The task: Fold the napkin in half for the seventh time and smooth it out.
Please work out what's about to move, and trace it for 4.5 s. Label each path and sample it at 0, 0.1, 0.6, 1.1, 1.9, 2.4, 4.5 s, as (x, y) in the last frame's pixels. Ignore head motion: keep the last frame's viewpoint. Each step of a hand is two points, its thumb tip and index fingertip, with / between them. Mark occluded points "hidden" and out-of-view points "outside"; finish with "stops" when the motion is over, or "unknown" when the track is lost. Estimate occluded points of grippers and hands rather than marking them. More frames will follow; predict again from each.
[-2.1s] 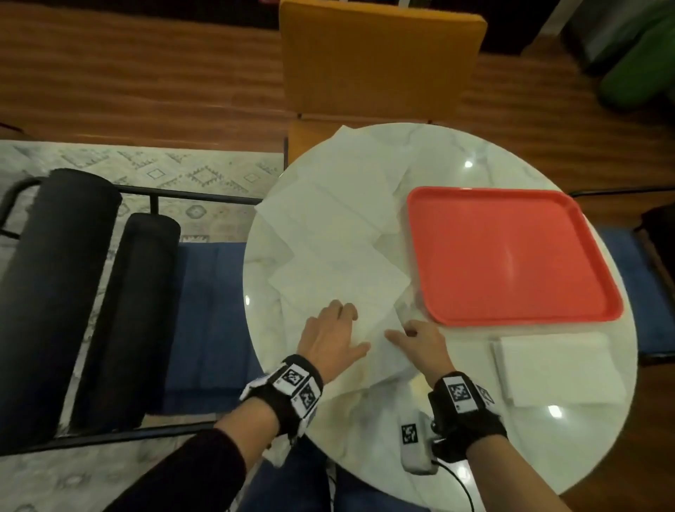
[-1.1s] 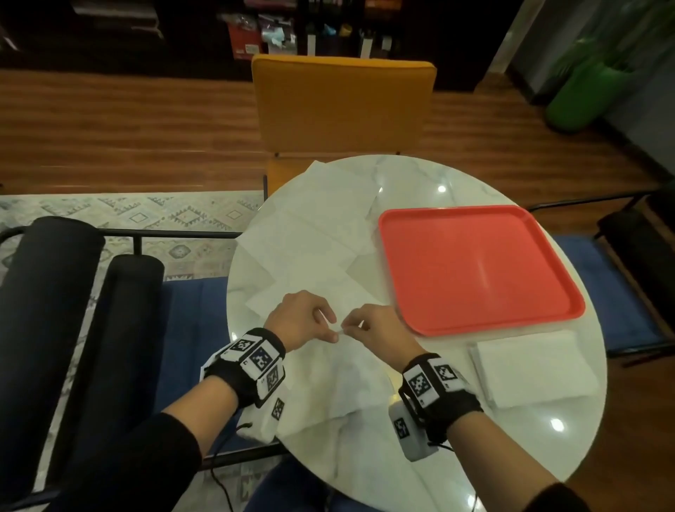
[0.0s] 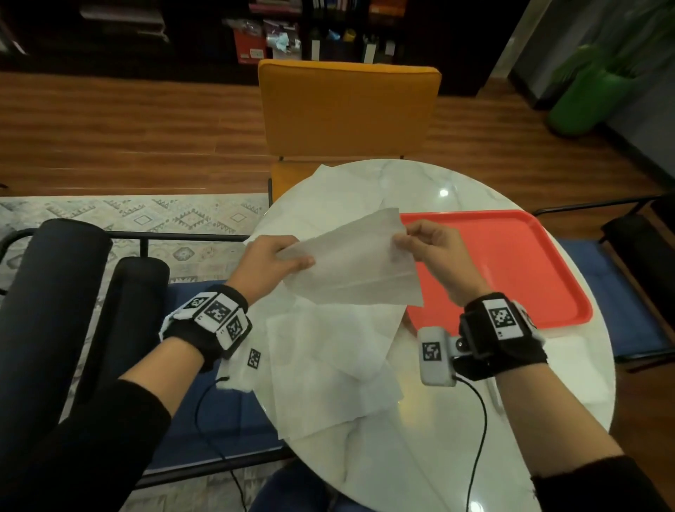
white paper napkin: (356, 264) (348, 257) (336, 341) (335, 325) (331, 330) (334, 327) (546, 373)
left hand: (313, 259)/(306, 264) (311, 248)/(309, 249) (304, 358)/(311, 356) (304, 320)/(297, 305) (307, 375)/(291, 332) (321, 360)/(314, 329) unknown
right hand: (397, 238)/(396, 242) (396, 241)/(395, 234) (379, 365)/(374, 364) (375, 314)/(376, 309) (365, 372)/(363, 339) (374, 349)/(372, 352) unknown

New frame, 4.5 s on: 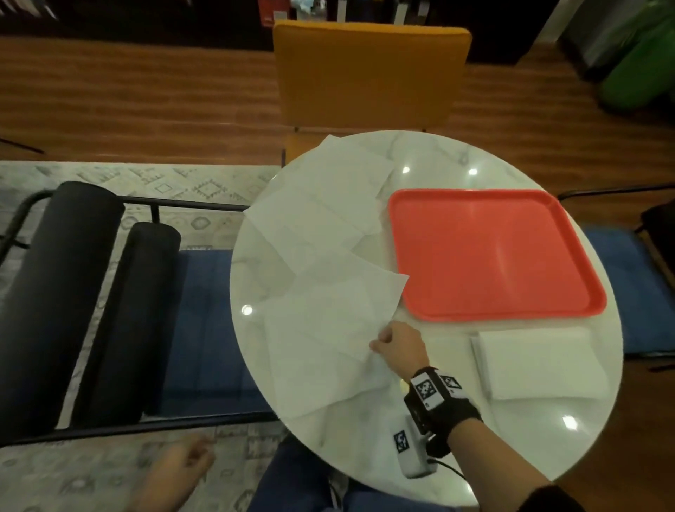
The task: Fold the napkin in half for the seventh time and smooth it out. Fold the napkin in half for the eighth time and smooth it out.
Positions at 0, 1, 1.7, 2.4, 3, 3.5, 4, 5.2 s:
white paper napkin: hidden (337, 316) (328, 269) (317, 317) (323, 306) (324, 301) (325, 302) hidden

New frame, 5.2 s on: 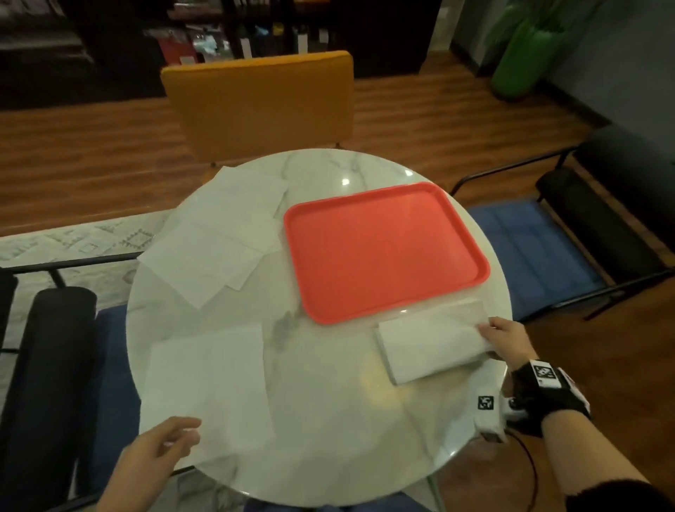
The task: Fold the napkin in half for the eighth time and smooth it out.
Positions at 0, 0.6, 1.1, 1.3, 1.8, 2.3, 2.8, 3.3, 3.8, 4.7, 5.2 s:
white paper napkin: (208, 391) (208, 391) (250, 368) (262, 361) (257, 357) (262, 364) (228, 266) (256, 350) (258, 337) (255, 346) (256, 340)

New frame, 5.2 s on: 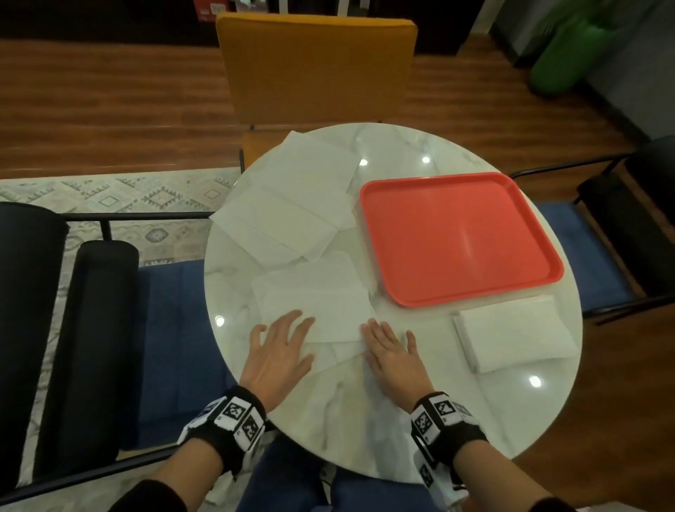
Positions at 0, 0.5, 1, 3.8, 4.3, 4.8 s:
white paper napkin: (314, 315) (310, 314) (311, 310) (525, 330) stops
white paper napkin: (311, 274) (311, 274) (311, 274) hidden (353, 292) (321, 286)
left hand: (312, 364)/(308, 326) (322, 362)/(319, 344) (308, 364)/(312, 349) unknown

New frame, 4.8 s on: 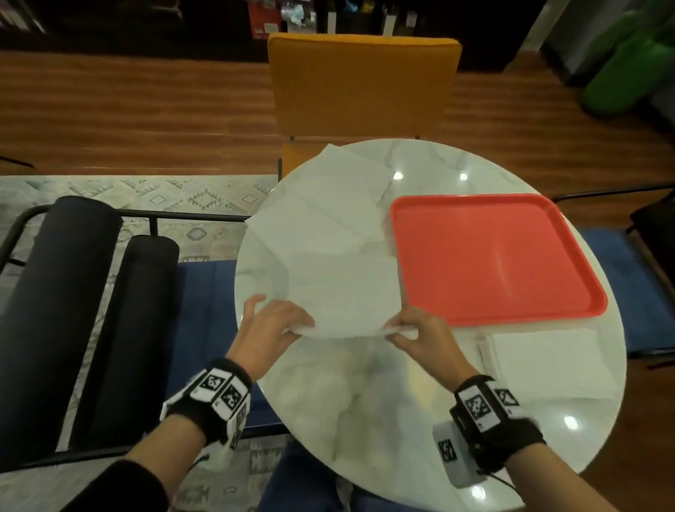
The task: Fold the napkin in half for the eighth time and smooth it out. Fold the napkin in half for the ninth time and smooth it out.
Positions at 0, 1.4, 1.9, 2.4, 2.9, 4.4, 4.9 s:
white paper napkin: (344, 296) (333, 324) (330, 328) (450, 340) hidden (551, 359) (551, 359)
left hand: (301, 333)/(312, 327) (293, 359)/(286, 319) (305, 366)/(298, 320) (433, 349)/(442, 351) unknown
right hand: (389, 337)/(386, 329) (330, 374)/(328, 337) (379, 356)/(379, 357) (490, 351)/(480, 343) unknown

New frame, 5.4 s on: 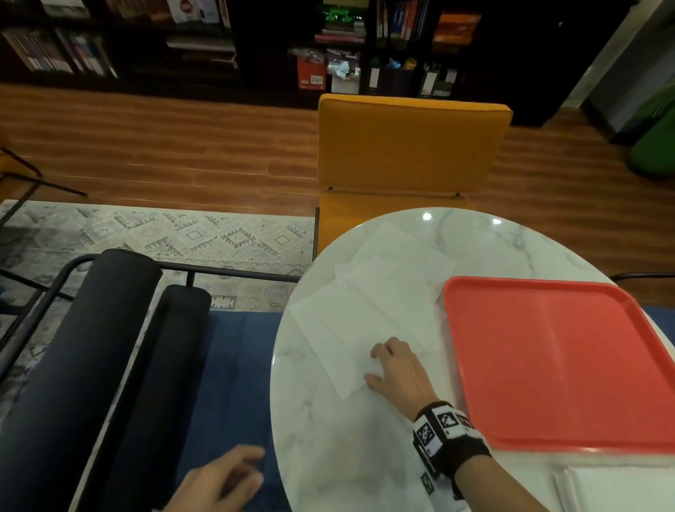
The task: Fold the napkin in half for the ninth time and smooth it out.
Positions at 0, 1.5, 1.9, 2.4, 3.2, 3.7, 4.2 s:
white paper napkin: hidden (404, 468) (394, 464) (404, 492) (399, 491) (417, 486) outside

